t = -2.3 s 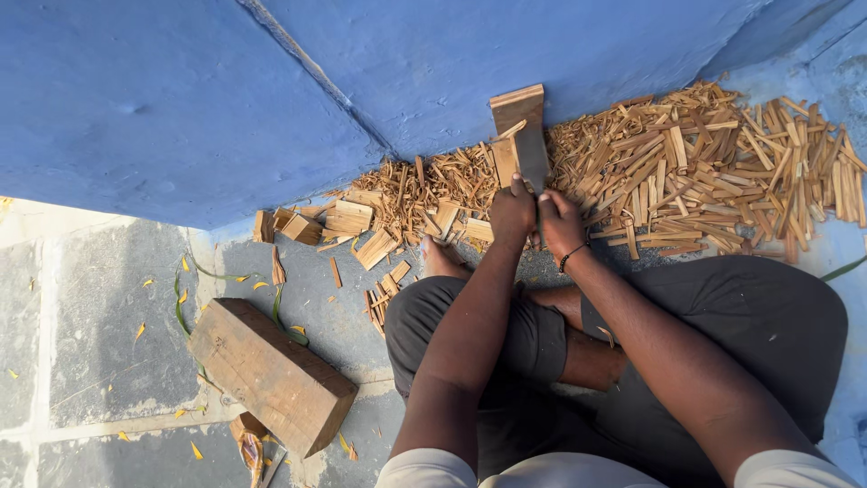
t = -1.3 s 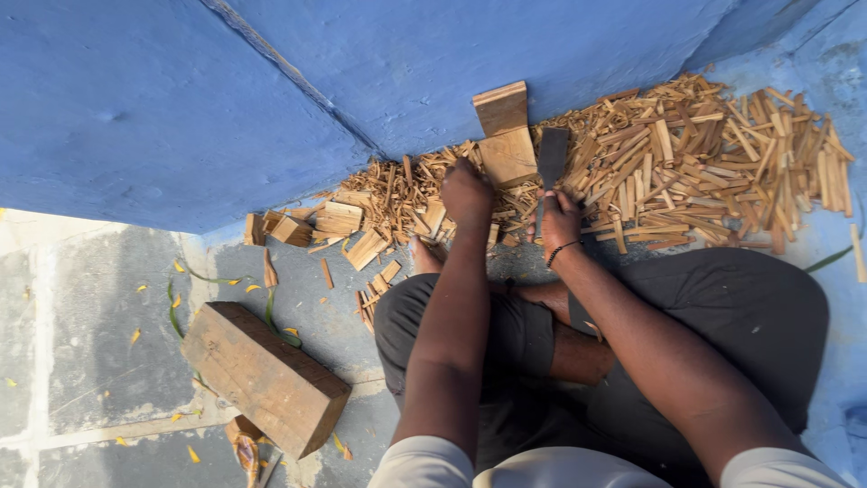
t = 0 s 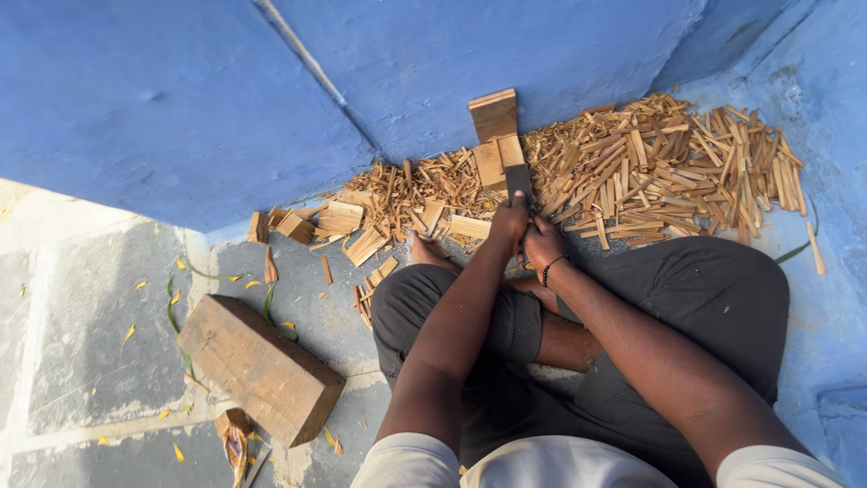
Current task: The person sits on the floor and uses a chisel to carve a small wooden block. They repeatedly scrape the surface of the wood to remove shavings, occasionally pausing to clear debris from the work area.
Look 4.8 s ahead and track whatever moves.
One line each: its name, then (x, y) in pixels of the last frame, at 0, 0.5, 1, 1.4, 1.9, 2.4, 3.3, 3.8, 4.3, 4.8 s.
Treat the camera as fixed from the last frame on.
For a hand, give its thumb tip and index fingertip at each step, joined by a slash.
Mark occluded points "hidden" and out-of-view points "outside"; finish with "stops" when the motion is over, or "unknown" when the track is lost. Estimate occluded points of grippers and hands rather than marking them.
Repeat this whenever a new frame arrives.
wide flat chisel: (520, 201) (512, 199) (510, 185) (525, 205) (520, 210) (517, 207) (513, 191) (553, 189) (542, 197) (534, 201)
left hand: (517, 190)/(522, 205) (513, 196)/(522, 211) (505, 181)/(522, 197) (526, 201)/(542, 223) (520, 202)/(535, 228) (518, 203)/(531, 225) (510, 184)/(526, 206) (509, 188)/(513, 179) (508, 181)/(510, 180) (499, 184)/(500, 169)
right hand: (526, 222)/(515, 225) (521, 222)/(511, 223) (516, 206)/(505, 206) (532, 224)/(521, 224) (530, 233)/(519, 231) (524, 233)/(513, 226) (519, 216)/(510, 211) (546, 208)/(547, 202) (540, 210)/(533, 211) (537, 211)/(526, 216)

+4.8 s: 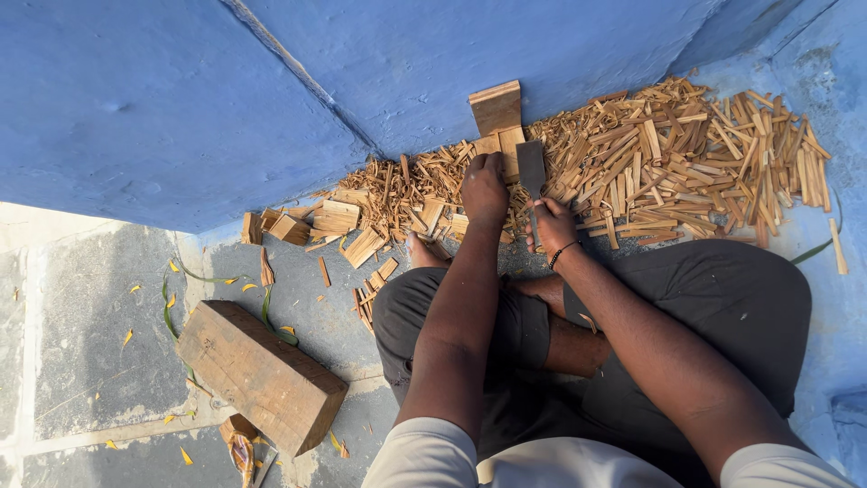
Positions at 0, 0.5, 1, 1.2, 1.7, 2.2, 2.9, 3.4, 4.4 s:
wide flat chisel: (534, 191) (521, 199) (512, 198) (512, 193) (507, 187) (509, 189) (512, 193) (507, 188) (541, 188)
left hand: (496, 175)/(498, 158) (518, 188)/(532, 209) (513, 192)/(523, 214) (511, 187)/(520, 208) (506, 185)/(514, 199) (535, 170)/(544, 168) (511, 191)/(521, 207) (509, 186)/(514, 203) (497, 176)/(500, 169)
right hand: (537, 202)/(526, 207) (529, 217)/(520, 226) (522, 220)/(513, 226) (519, 213)/(510, 218) (514, 212)/(507, 199) (519, 200)/(515, 195) (521, 215)/(514, 206) (514, 213)/(505, 212) (543, 199)/(529, 202)

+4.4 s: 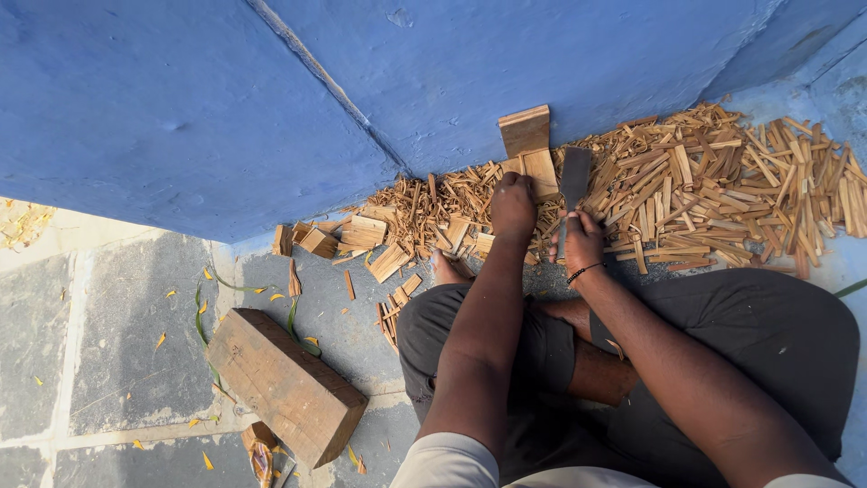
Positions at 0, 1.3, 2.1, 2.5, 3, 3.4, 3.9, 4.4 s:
wide flat chisel: (570, 202) (544, 202) (553, 194) (562, 203) (559, 204) (556, 209) (546, 202) (542, 199)
small thin wooden stick: (522, 165) (527, 161) (527, 161) (526, 160) (530, 157) (531, 157) (527, 149) (524, 146)
left hand: (526, 189)/(529, 181) (545, 196)/(557, 219) (535, 187)/(537, 205) (523, 181)/(525, 174) (535, 184)/(528, 170) (530, 185)/(519, 165) (523, 186)/(507, 166) (521, 185)/(505, 167)
right hand: (572, 213)/(557, 216) (553, 220)/(541, 224) (558, 210)/(546, 210) (565, 214)/(552, 219) (565, 213)/(550, 219) (567, 215)/(550, 222) (557, 209)/(541, 216) (550, 205)/(537, 213)

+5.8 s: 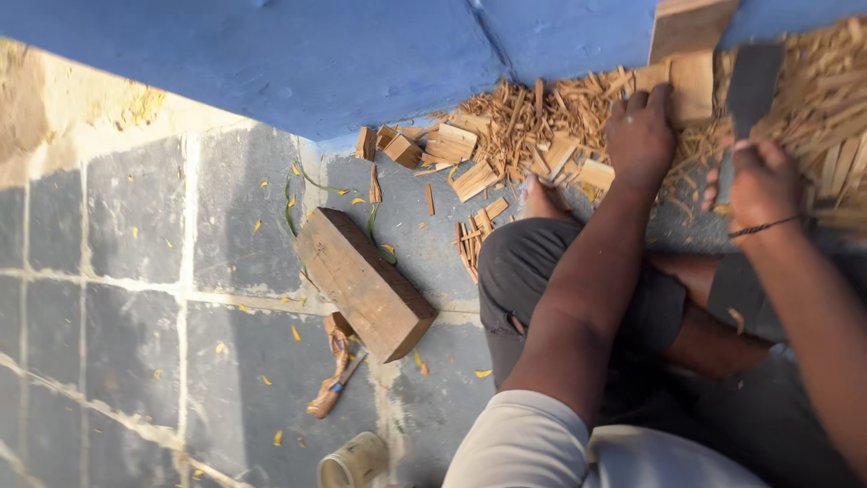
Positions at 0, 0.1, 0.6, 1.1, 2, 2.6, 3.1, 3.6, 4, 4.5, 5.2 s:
wide flat chisel: (742, 125) (729, 143) (699, 144) (684, 140) (692, 157) (721, 155) (721, 142) (716, 141) stops
small thin wooden stick: (668, 75) (664, 81) (642, 115) (600, 97) (591, 126) (650, 131) (659, 95) (682, 79) (686, 82) stops
left hand: (662, 108)/(666, 85) (657, 112)/(660, 95) (605, 91)/(617, 101) (577, 75)/(587, 95) (565, 107)/(577, 130) (649, 97)/(634, 107) (666, 91)/(662, 88) (668, 109)/(674, 92) (672, 112)/(675, 103) (676, 123)/(678, 113) (675, 120)/(687, 103)
right hand: (739, 142)/(723, 144) (723, 158)/(709, 160) (686, 159)/(689, 158) (666, 168)/(667, 168) (673, 184)/(674, 179) (697, 174)/(699, 176) (695, 167)/(696, 165) (690, 167)/(690, 165) (688, 167)/(690, 162) (690, 166)/(687, 164) (701, 162)/(693, 164)

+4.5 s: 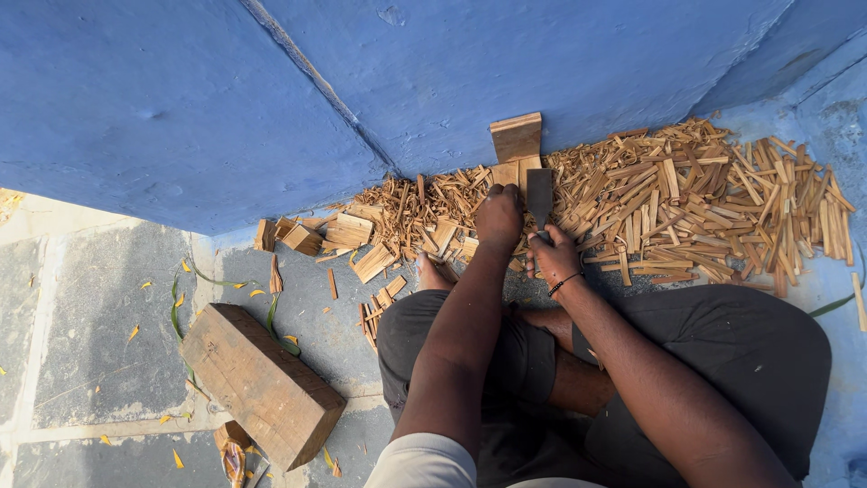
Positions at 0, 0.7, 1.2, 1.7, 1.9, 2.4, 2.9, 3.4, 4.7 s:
left hand: (515, 204)/(515, 197) (513, 202)/(519, 189) (517, 201)/(520, 189) (518, 205)/(498, 180) (516, 207)/(494, 179) (517, 207)/(492, 183) (511, 207)/(495, 185) (517, 215)/(496, 182) (513, 203)/(490, 180)

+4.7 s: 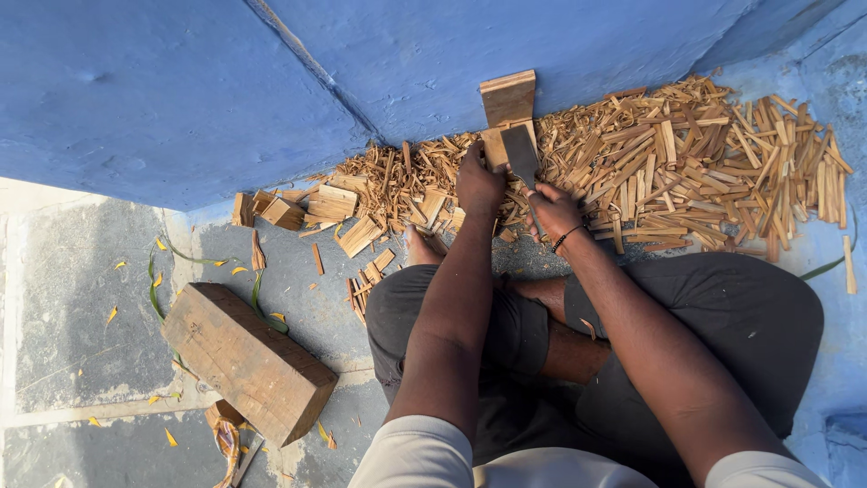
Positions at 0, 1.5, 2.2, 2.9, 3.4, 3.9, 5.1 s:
wide flat chisel: (528, 178) (591, 153) (524, 183) (523, 181) (545, 178) (537, 182) (571, 173)
small thin wooden stick: (511, 130) hidden (507, 124) (516, 135) (514, 162) (512, 188) (513, 207)
left hand: (506, 168)/(481, 145) (503, 124)/(504, 122) (493, 105)/(499, 116) (494, 124)/(500, 129) (500, 136)/(499, 133) (497, 144)/(498, 139) (499, 200)/(507, 204)
right hand: (528, 194)/(523, 191) (588, 177)/(575, 170) (518, 201)/(518, 201) (518, 200)/(521, 196) (545, 201)/(552, 182) (531, 214)/(540, 190) (558, 203)/(562, 189)

